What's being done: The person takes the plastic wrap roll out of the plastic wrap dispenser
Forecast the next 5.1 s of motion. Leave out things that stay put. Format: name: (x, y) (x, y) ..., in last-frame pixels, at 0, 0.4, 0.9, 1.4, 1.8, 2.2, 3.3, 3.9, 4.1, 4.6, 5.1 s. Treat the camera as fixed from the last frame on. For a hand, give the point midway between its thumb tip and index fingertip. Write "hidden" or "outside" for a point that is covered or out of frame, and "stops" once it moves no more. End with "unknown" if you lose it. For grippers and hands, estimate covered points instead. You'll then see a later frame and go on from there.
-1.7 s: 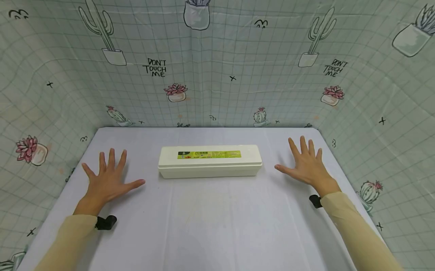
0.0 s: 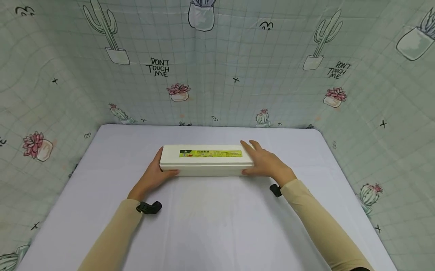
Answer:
white dispenser lid with yellow-green label: (211, 154) (211, 154) (210, 153) (211, 153) (211, 154) (212, 151) (211, 153) (211, 153) (211, 152) (214, 148) (227, 142)
right hand: (244, 156) (242, 156) (241, 157) (241, 156) (240, 156) (241, 154) (238, 154) (237, 154) (237, 153) (241, 151) (251, 147)

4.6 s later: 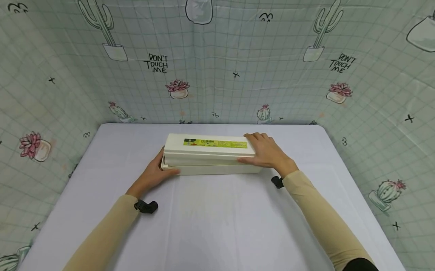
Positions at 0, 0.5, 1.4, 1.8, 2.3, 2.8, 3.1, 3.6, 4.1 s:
white dispenser lid with yellow-green label: (215, 145) (228, 140) (236, 143) (243, 141) (254, 142) (263, 142) (269, 144) (279, 146) (289, 148)
right hand: (242, 148) (252, 144) (259, 149) (267, 149) (277, 150) (286, 151) (291, 154) (300, 156) (309, 160)

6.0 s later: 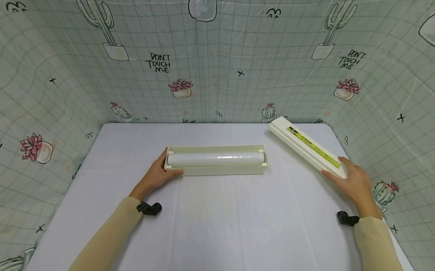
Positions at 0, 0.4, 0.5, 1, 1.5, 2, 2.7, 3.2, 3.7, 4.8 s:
white dispenser lid with yellow-green label: (311, 149) (316, 147) (317, 147) (319, 148) (319, 147) (322, 151) stops
right hand: (331, 163) (336, 161) (337, 162) (339, 162) (338, 161) (340, 165) (331, 161) (301, 148) (272, 144) (249, 153)

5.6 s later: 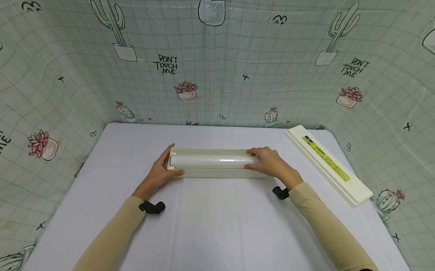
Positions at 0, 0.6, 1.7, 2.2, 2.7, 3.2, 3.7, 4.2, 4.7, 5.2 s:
plastic wrap roll: (218, 161) (219, 161) (218, 160) (218, 161) (222, 159) (228, 156) (235, 149) (243, 146) (251, 143) (258, 141)
right hand: (247, 159) (248, 162) (246, 159) (246, 161) (252, 161) (257, 159) (264, 156) (270, 154) (278, 152) (285, 152)

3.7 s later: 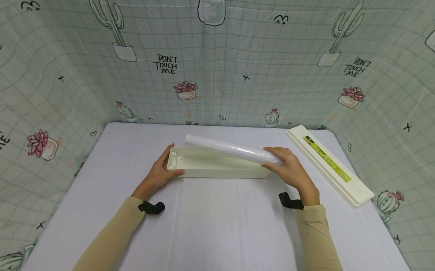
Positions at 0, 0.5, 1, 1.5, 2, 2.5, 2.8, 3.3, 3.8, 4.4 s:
plastic wrap roll: (235, 150) (242, 147) (251, 144) (259, 141) (265, 142) (269, 142) (271, 143) (272, 145) stops
right hand: (264, 156) (271, 155) (278, 153) (285, 153) (288, 154) (293, 154) (294, 155) (294, 156) stops

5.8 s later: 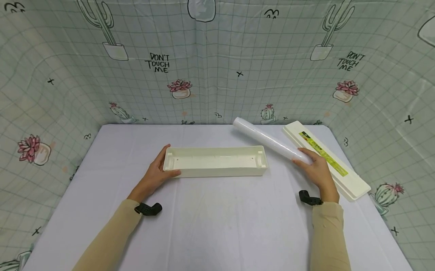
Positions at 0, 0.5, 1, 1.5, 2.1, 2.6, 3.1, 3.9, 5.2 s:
plastic wrap roll: (273, 142) (274, 143) (275, 143) (275, 142) (279, 142) (279, 145) (286, 145) stops
right hand: (295, 153) (296, 154) (297, 154) (297, 154) (300, 154) (301, 158) (307, 160) stops

